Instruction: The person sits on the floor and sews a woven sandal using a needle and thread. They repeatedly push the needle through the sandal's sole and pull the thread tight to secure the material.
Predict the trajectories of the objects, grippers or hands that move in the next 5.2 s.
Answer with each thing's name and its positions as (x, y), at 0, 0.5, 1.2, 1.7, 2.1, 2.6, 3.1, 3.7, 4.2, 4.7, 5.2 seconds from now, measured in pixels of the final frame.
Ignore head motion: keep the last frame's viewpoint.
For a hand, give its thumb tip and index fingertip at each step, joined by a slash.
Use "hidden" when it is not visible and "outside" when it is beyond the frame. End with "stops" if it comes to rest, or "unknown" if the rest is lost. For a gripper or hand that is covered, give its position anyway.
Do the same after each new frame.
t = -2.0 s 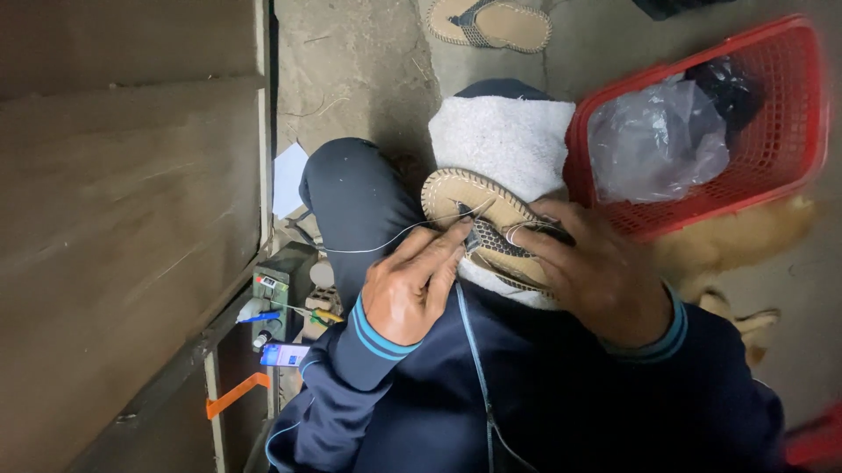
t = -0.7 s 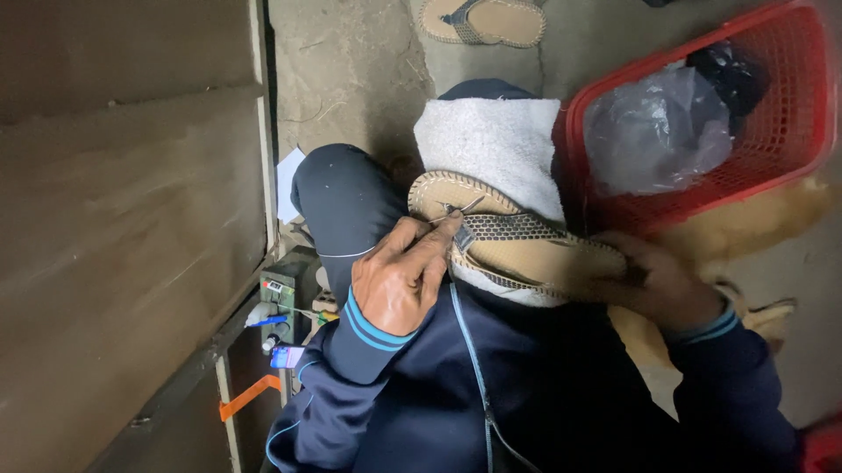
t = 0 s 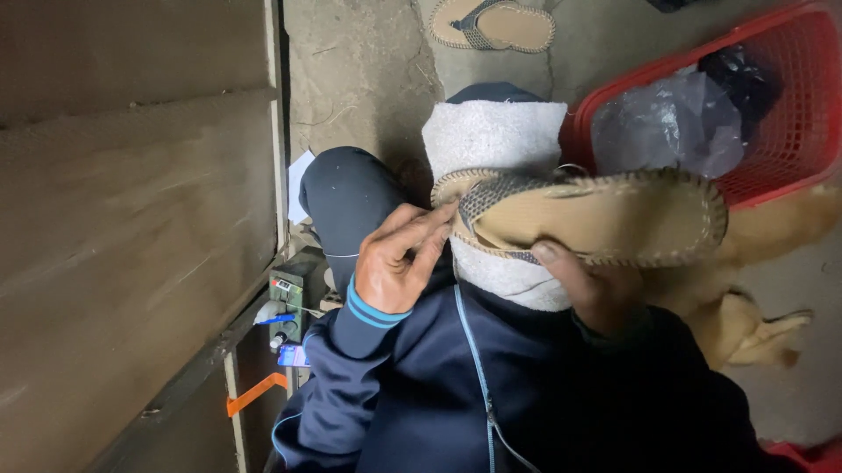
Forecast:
tan sandal with woven strap: (572, 219) (445, 304) (465, 296) (400, 281) (385, 297) (393, 289) (410, 289) (439, 281) (438, 283) (436, 275) (429, 275)
white thread: (342, 256) (469, 262) (504, 236) (472, 211) (450, 192) (438, 203) (431, 225) (435, 204) (431, 210) (377, 214) (366, 203)
left hand: (444, 228)/(455, 205) (401, 234)/(420, 207) (429, 212)/(449, 186) (379, 206)/(388, 193) (370, 230)/(365, 222) (374, 227)/(379, 220) (387, 230)/(390, 224) (411, 215)/(412, 220) (406, 230)/(394, 225) (379, 250)/(345, 254) (378, 237)/(383, 214)
right hand: (539, 265)/(553, 227) (469, 297)/(448, 243) (490, 269)/(479, 220) (456, 254)/(436, 223) (584, 153)/(613, 159) (448, 231)/(451, 235) (449, 246)/(443, 242) (454, 214)/(436, 194) (468, 221)/(448, 183) (453, 227)/(445, 243) (401, 284)/(406, 243)

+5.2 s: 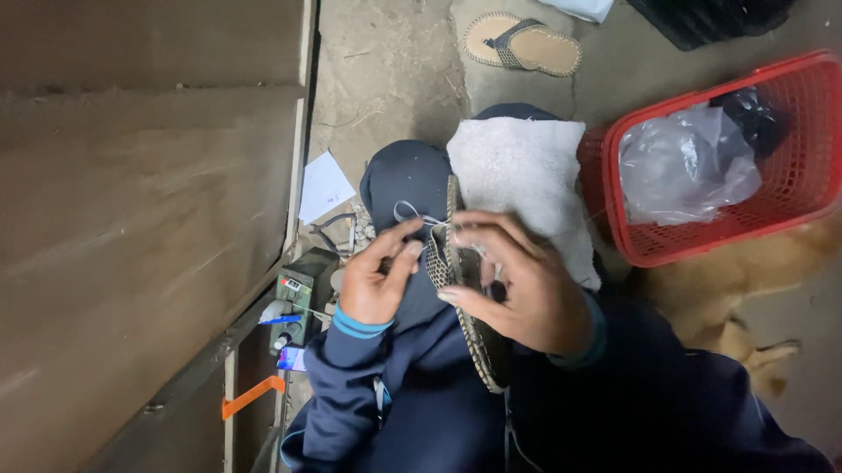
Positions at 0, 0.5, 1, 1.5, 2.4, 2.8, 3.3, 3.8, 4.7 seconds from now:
tan sandal with woven strap: (466, 286) (467, 288) (481, 292) (494, 285) (491, 276) stops
sewing needle (awl): (410, 254) (423, 256) hidden hidden (292, 267) (358, 249) (447, 225) (444, 228) (440, 232)
white thread: (410, 213) (442, 236) (415, 251) (470, 218) (381, 236) (418, 224) (413, 195) (415, 222) (485, 237)
left hand: (414, 247)/(419, 225) (426, 261)/(420, 279) (460, 277)/(435, 314) (459, 211)/(460, 207) (286, 270)/(289, 262) (325, 254)/(323, 241) (457, 226)/(460, 217) (448, 243)/(463, 227) (433, 242)/(443, 224)
right hand: (447, 293)/(457, 253) (453, 262)/(466, 208) (475, 266)/(481, 205) (505, 252)/(496, 199) (488, 250)/(496, 229) (626, 160)/(632, 155) (498, 225)/(498, 219) (544, 214)/(533, 255) (510, 366)/(506, 286)

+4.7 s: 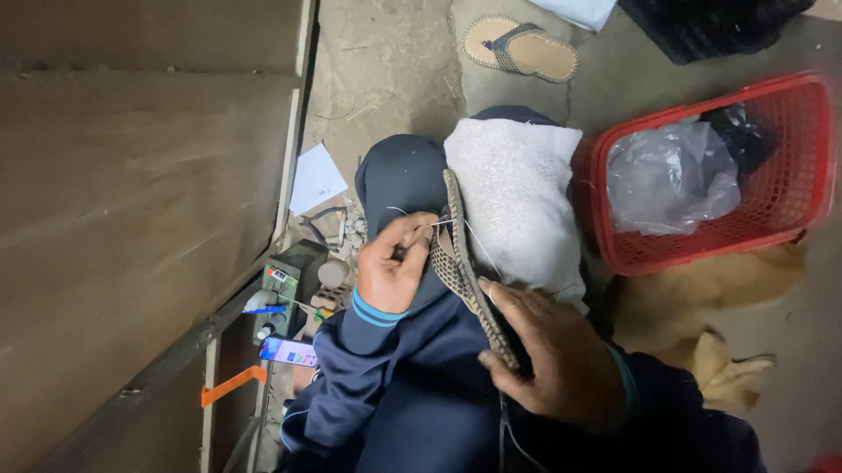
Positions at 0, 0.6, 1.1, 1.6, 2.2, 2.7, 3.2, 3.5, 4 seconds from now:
tan sandal with woven strap: (474, 273) (506, 235) (503, 237) (503, 236) (497, 244) (523, 256) (504, 273) (476, 281) (485, 271)
sewing needle (awl): (428, 226) (385, 217) hidden hidden hidden (458, 213) (453, 214) hidden hidden
white thread: (471, 234) (414, 217) (404, 233) (405, 233) (495, 224) (474, 204) (483, 266) hidden hidden
left hand: (420, 236)/(431, 219) (388, 243)/(385, 208) (459, 253)/(468, 225) (461, 252)/(468, 222) (445, 247)/(455, 221) (445, 246)/(461, 216) (430, 238)/(451, 216) (416, 229)/(436, 209) (429, 206)/(451, 191)
right hand: (487, 363)/(488, 283) (532, 267)/(522, 215) (531, 265)/(513, 232) (532, 261)/(515, 225) (519, 272)/(498, 229) (518, 323)/(560, 257) (490, 294)/(497, 252) (512, 280)/(488, 228) (521, 246)/(487, 206)

